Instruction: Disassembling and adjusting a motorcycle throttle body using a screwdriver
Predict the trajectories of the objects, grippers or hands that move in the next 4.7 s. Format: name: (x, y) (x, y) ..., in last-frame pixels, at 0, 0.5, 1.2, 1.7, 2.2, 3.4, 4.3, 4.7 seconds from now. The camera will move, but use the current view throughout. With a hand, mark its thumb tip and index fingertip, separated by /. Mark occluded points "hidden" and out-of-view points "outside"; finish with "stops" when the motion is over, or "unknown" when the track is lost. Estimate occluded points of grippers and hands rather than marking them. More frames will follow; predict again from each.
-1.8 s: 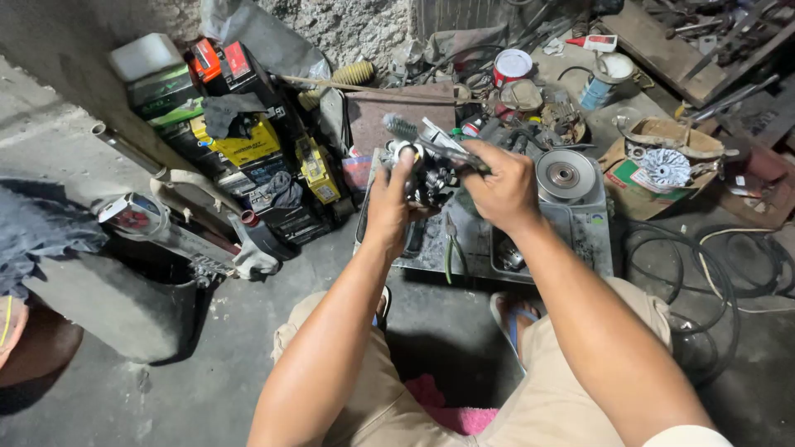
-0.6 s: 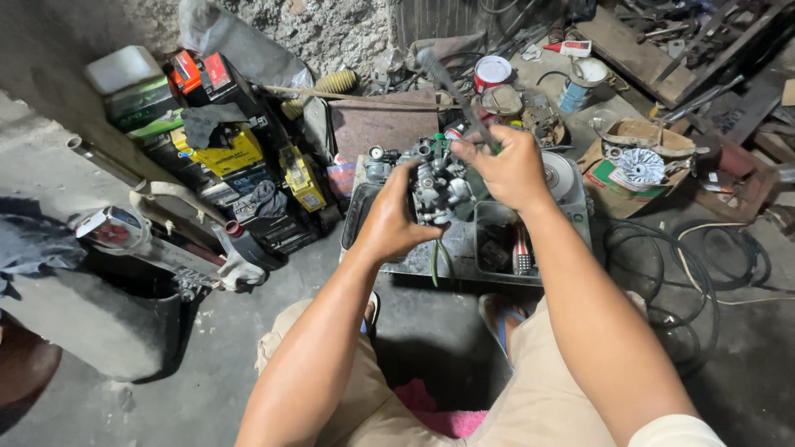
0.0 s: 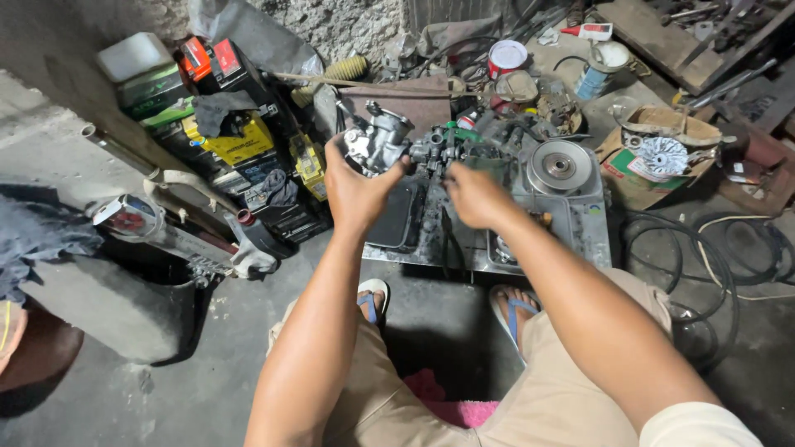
silver metal throttle body: (376, 140) (373, 151) (352, 154) (349, 154) (354, 151) stops
green-handled wire brush: (447, 174) (417, 225) (430, 135) (412, 159) (416, 159) (422, 162) (413, 162) (416, 158)
left hand: (408, 162)/(345, 134) (404, 178)/(342, 135) (374, 168)/(335, 161) (376, 164)/(323, 158) (382, 162)/(329, 153) (383, 167)/(331, 155) (388, 172)/(326, 148) (389, 173)/(326, 148)
right hand: (451, 191)/(448, 189) (433, 223)/(433, 224) (447, 164)/(447, 161) (434, 165)/(441, 168) (437, 166)/(445, 170) (438, 166)/(452, 171) (433, 171)/(443, 176) (439, 164)/(445, 172)

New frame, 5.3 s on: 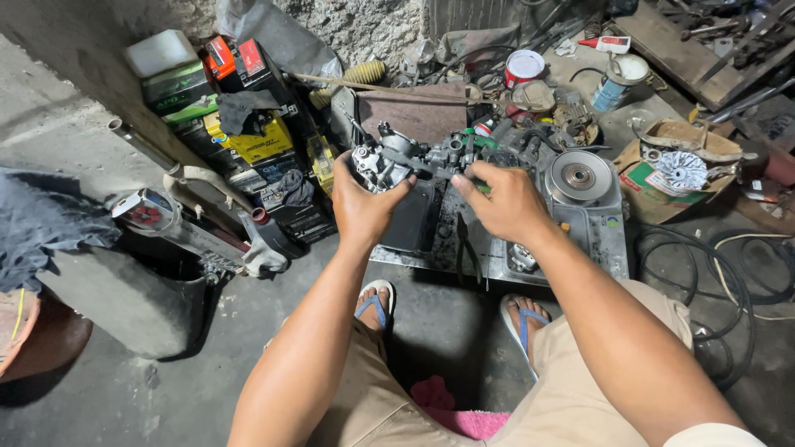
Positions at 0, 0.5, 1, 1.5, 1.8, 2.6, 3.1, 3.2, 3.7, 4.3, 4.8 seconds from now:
silver metal throttle body: (384, 160) (383, 160) (382, 160) (382, 160) (385, 160) (385, 161) (378, 159) (368, 154) (387, 161) (380, 159) (379, 159)
right hand: (460, 182)/(468, 184) (462, 175)/(469, 182) (462, 173)/(468, 177) (461, 175)/(468, 179) (465, 173)/(471, 178) (468, 176)/(479, 178) (462, 175)/(469, 176) (462, 178)/(471, 179) (454, 190)/(455, 203) (452, 189)/(453, 203) (458, 184)/(465, 183)

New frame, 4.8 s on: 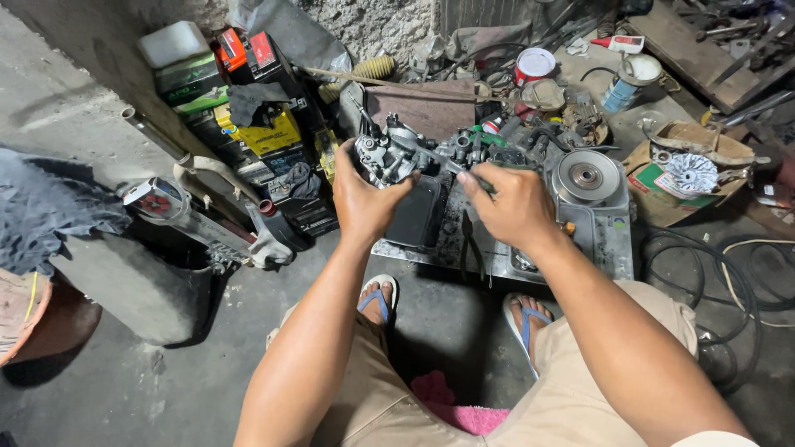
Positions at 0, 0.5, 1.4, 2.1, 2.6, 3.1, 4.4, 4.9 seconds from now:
right hand: (464, 180)/(471, 179) (458, 185)/(466, 185) (458, 185)/(463, 185) (461, 182)/(469, 185) (462, 177)/(467, 175) (466, 174)/(470, 170) (467, 173)/(466, 181) (462, 187)/(462, 193)

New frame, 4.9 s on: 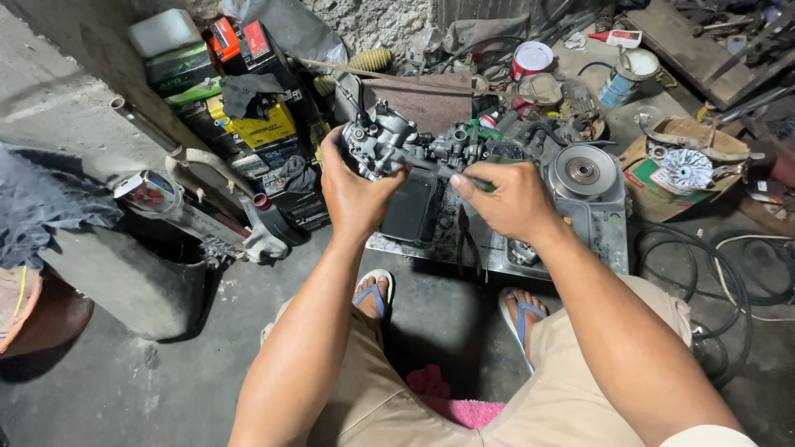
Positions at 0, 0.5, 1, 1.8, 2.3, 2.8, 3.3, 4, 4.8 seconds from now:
silver metal throttle body: (378, 140) (374, 142) (379, 143) (386, 146) (385, 148) (379, 145) (390, 148) stops
green-handled wire brush: (439, 169) (442, 168) (452, 164) (451, 155) (445, 158) (443, 160) (444, 158) (440, 160) (434, 173)
left hand: (405, 166)/(343, 125) (404, 168)/(340, 123) (409, 169)/(346, 122) (417, 172)/(355, 127) (417, 173)/(354, 127) (407, 170)/(345, 125) (420, 175)/(359, 127) stops
right hand: (459, 180)/(459, 186) (461, 180)/(467, 181) (472, 177)/(478, 176) (472, 171)/(477, 168) (464, 171)/(470, 166) (466, 177)/(470, 182) (465, 174)/(466, 181) (458, 178)/(461, 178) (452, 190)/(455, 193)

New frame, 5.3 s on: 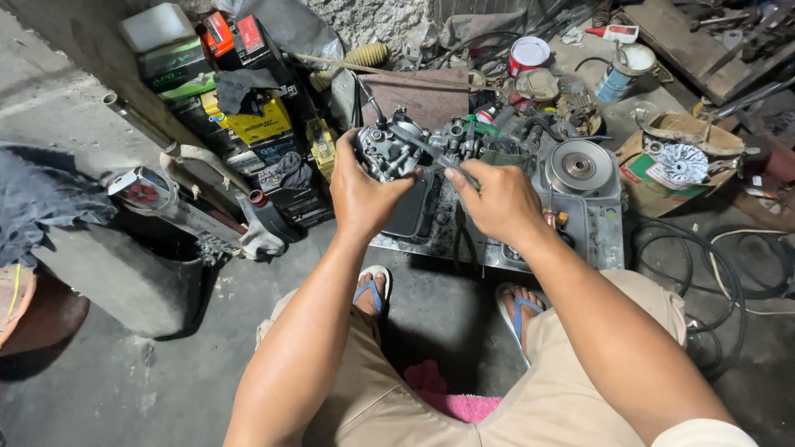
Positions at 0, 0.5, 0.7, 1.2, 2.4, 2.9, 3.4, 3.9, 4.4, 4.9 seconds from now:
silver metal throttle body: (389, 147) (394, 147) (386, 142) (384, 138) (377, 138) (377, 137) (381, 134) stops
green-handled wire brush: (436, 155) (437, 155) (434, 158) (435, 156) (440, 152) (437, 154) (439, 157) (449, 145) (448, 142) (445, 151)
left hand: (421, 174)/(363, 128) (419, 173)/(363, 126) (416, 167)/(358, 122) (412, 164)/(355, 120) (406, 162)/(346, 125) (406, 162)/(344, 126) (413, 156)/(350, 123) (415, 153)/(352, 125) (417, 155)/(356, 125) (412, 148)/(350, 128)
right hand: (454, 177)/(459, 180) (450, 178)/(459, 189) (450, 179)/(459, 191) (452, 177)/(458, 191) (462, 165)/(460, 171) (454, 170)/(461, 176) (454, 173)/(459, 176) (465, 161)/(468, 160) (464, 156)/(469, 157) (465, 163)/(467, 169)

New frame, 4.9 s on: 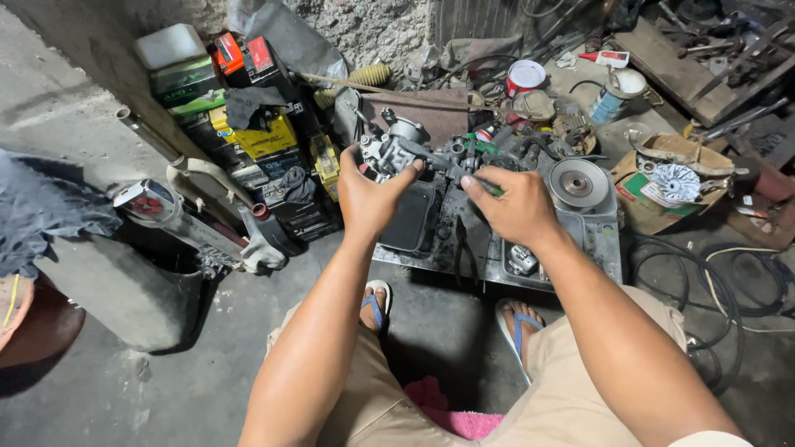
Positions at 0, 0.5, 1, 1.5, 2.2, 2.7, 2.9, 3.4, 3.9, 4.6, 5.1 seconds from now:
silver metal throttle body: (391, 148) (386, 144) (391, 146) (390, 147) (391, 151) (394, 152) (393, 153) (393, 151) (393, 151) (395, 152) (404, 161)
left hand: (420, 165)/(359, 146) (417, 153)/(367, 152) (419, 155)/(378, 156) (398, 143)/(383, 158) (400, 149)/(387, 162) (405, 152)/(391, 158) (403, 152)/(387, 159) (404, 150)/(387, 161) (402, 151)/(387, 162) (418, 158)/(386, 167) (434, 174)/(378, 157)
right hand: (470, 180)/(472, 186) (469, 180)/(470, 181) (471, 172)/(473, 165) (472, 170)/(475, 165) (476, 174)/(471, 180) (483, 172)/(477, 181) (480, 169)/(479, 173) stops

